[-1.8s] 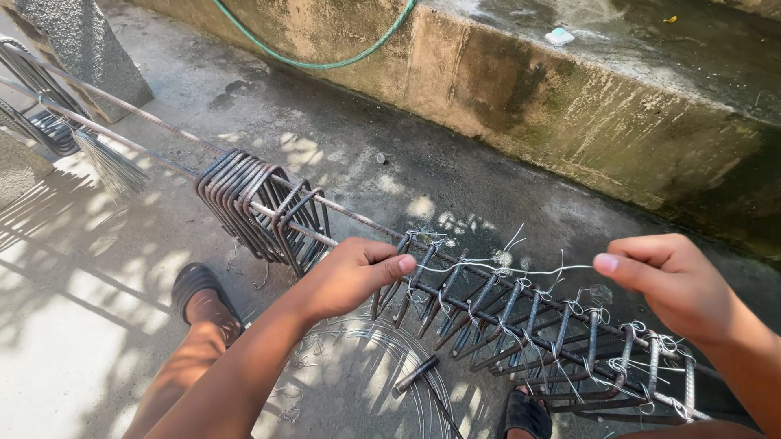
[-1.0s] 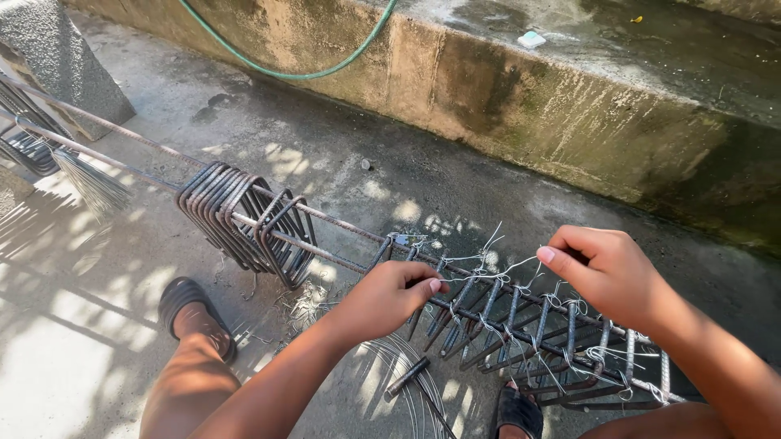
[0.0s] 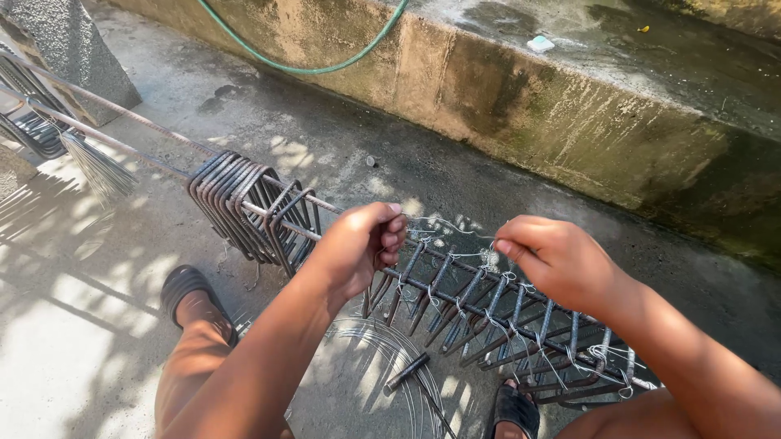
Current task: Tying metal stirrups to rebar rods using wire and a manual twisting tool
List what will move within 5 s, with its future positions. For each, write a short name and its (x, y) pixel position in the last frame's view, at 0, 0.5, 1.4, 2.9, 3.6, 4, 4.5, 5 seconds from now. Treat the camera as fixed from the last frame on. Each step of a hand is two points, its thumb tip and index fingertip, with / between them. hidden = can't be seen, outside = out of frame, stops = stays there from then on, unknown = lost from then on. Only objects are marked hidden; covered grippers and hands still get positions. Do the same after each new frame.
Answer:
short piece of silver tie wire: (449, 226) (433, 223) (433, 200) (448, 303) (435, 275) hidden hidden hidden
left hand: (398, 207)/(393, 227) (397, 193)/(386, 223) (462, 221)/(443, 207) (430, 311)/(436, 314) (420, 277)/(415, 281) (432, 273)/(420, 278) (450, 262)/(435, 277) (457, 268)/(451, 278)
right hand: (504, 241)/(502, 248) (464, 264)/(458, 273) (438, 283)/(432, 299) (463, 313)/(455, 301) (450, 272)/(478, 292) (446, 282)/(443, 273) (463, 273)/(472, 279) (468, 275)/(485, 285)

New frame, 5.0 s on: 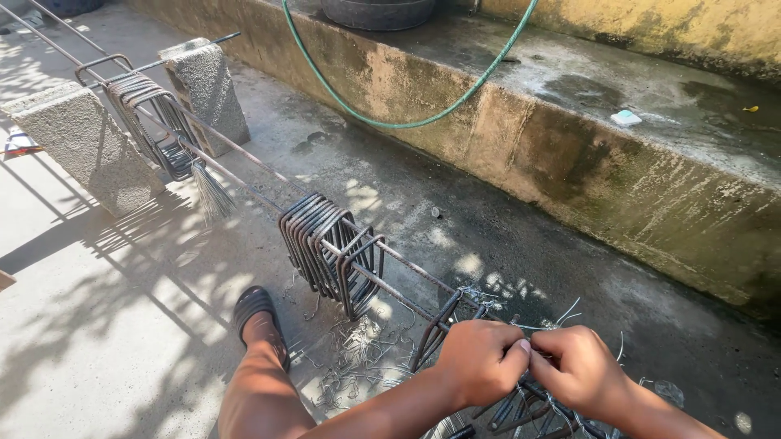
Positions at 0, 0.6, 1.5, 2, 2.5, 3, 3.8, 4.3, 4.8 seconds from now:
short piece of silver tie wire: hidden hidden (513, 342) (512, 344) (516, 341) (519, 339) (495, 319) (497, 306) (482, 293)
left hand: (520, 351)/(513, 360) (511, 359)/(503, 381) (496, 348)/(489, 356) (486, 330)/(501, 373) (494, 345)/(483, 377) (497, 344)/(480, 372) (463, 277)/(455, 287) (483, 290)/(482, 294) (472, 272)/(478, 282)
right hand: (532, 359)/(549, 373) (526, 371)/(532, 382) (534, 343)/(540, 359) (547, 328)/(560, 344) (547, 332)/(553, 359) (542, 331)/(572, 360) (531, 325)/(546, 344) (522, 303)/(528, 338) (534, 303)/(505, 311)

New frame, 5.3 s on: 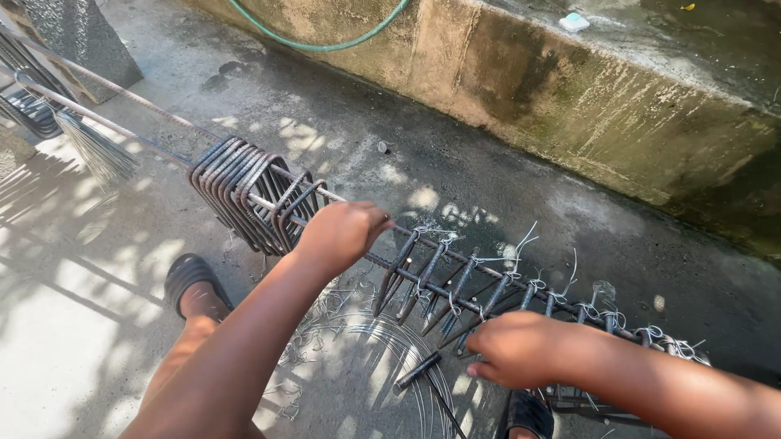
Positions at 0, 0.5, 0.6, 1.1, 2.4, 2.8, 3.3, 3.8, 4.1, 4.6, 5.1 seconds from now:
short piece of silver tie wire: (412, 220) (396, 219) (401, 222) (395, 211) (390, 261) (388, 265) (377, 253) (374, 255) (375, 257) (389, 272) (393, 269)
left hand: (393, 222)/(376, 228) (392, 231)/(386, 240) (396, 235)/(389, 246) (395, 227)/(392, 244) (385, 255)/(386, 265) (381, 253)/(383, 255) (384, 265)/(386, 260) (377, 279)/(373, 258) (376, 279)/(375, 260) (390, 279)/(385, 271) (388, 269)/(381, 270)
right hand: (475, 369)/(487, 358) (461, 286)/(469, 282) (459, 280)/(466, 278) (424, 290)/(431, 279) (397, 266)/(410, 257) (399, 264)/(408, 261) (390, 250)/(396, 252) (416, 204)/(420, 208) (421, 229)/(419, 223) (418, 226)/(417, 224) (443, 215)/(440, 218)

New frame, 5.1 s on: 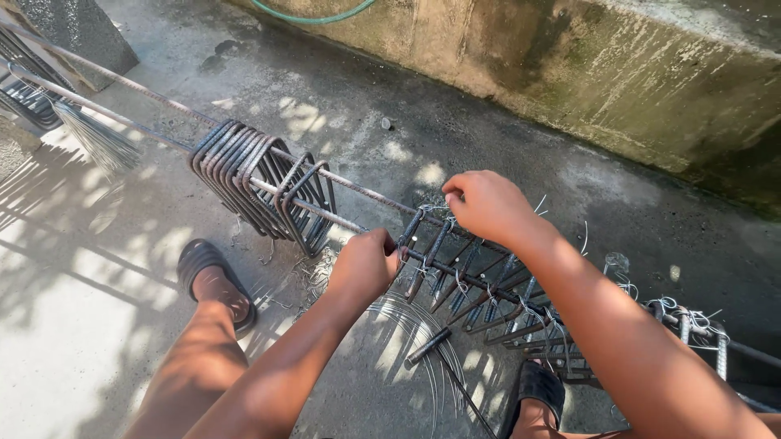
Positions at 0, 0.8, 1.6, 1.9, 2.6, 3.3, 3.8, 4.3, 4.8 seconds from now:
short piece of silver tie wire: (403, 254) (409, 250) (409, 239) (408, 244) (397, 240) (398, 239) stops
T-handled metal wire twisting tool: (447, 370) (447, 370) (426, 357) (449, 381) (642, 346) (513, 287) (506, 297) (498, 305) (515, 287)
left hand: (398, 254)/(390, 255) (406, 248)/(388, 252) (400, 243)/(395, 240) (397, 244)/(394, 241) (394, 232)/(387, 231) stops
right hand: (452, 197)/(450, 199) (432, 417)/(442, 421) (427, 361)/(422, 360) (434, 391)/(433, 389) (607, 350)/(617, 355) (577, 284)/(572, 304) (571, 296)/(565, 318) (565, 310)/(555, 327) (591, 307)/(605, 268)

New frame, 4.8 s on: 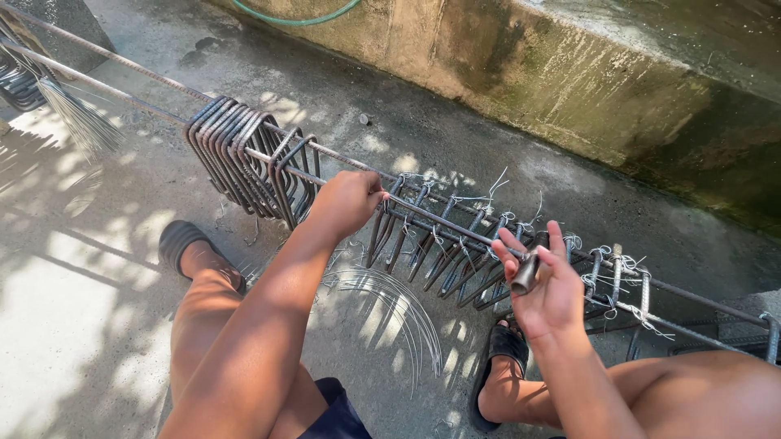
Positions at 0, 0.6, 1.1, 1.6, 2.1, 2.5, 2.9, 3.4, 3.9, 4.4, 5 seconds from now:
T-handled metal wire twisting tool: (482, 240) (484, 202) (480, 165) (463, 141) (410, 117) (344, 129) (192, 221) (295, 235) (358, 284) (419, 280) (425, 281)
left hand: (379, 197)/(376, 199) (379, 197)/(375, 199) (382, 201)/(376, 203) (382, 206)/(375, 209) (381, 209)/(376, 219) (384, 217)/(378, 218) (403, 218)/(391, 216) (391, 265)/(394, 239) (439, 347)/(436, 327) (449, 374)/(426, 375) (359, 267)/(352, 272)
right hand: (543, 252)/(554, 224) (520, 202)/(534, 196) (522, 142)/(526, 137) (489, 91)/(492, 94) (406, 53)/(403, 57) (297, 69)/(303, 60) (181, 229)/(179, 201) (203, 266)/(213, 246) (332, 361)/(336, 345) (431, 334)/(436, 330) (445, 324)/(448, 319)

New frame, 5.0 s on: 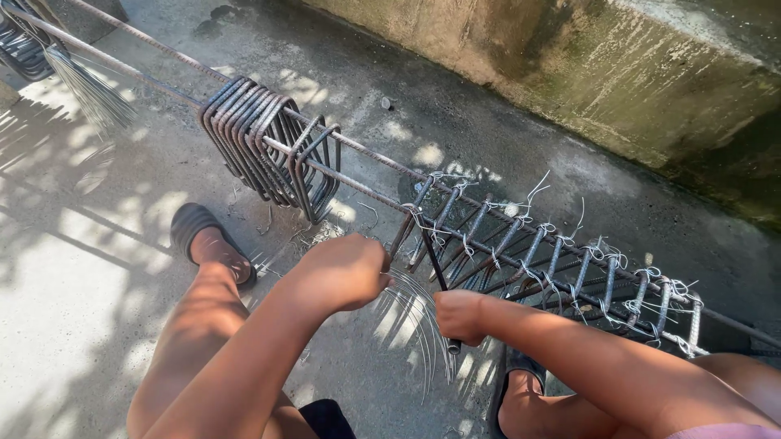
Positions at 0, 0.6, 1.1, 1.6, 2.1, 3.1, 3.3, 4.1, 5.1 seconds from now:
T-handled metal wire twisting tool: (442, 285) (350, 321) (523, 313) (535, 308) (498, 211) (474, 244) (466, 260) (444, 263) (441, 284)
left hand: (382, 281)/(373, 284) (309, 225)/(311, 224) (351, 235)/(356, 190) (381, 240)/(420, 193) (389, 251)/(423, 191) (391, 245)/(421, 188) (391, 245)/(421, 188) (393, 244)/(424, 185) (396, 243)/(424, 182)
right hand: (462, 332)/(464, 326) (299, 403)/(286, 383) (463, 365)/(462, 357) (607, 304)/(601, 302) (550, 237)/(543, 254) (509, 267)/(513, 268) (501, 270)/(510, 273) (486, 270)/(495, 267) (495, 267)/(504, 261)

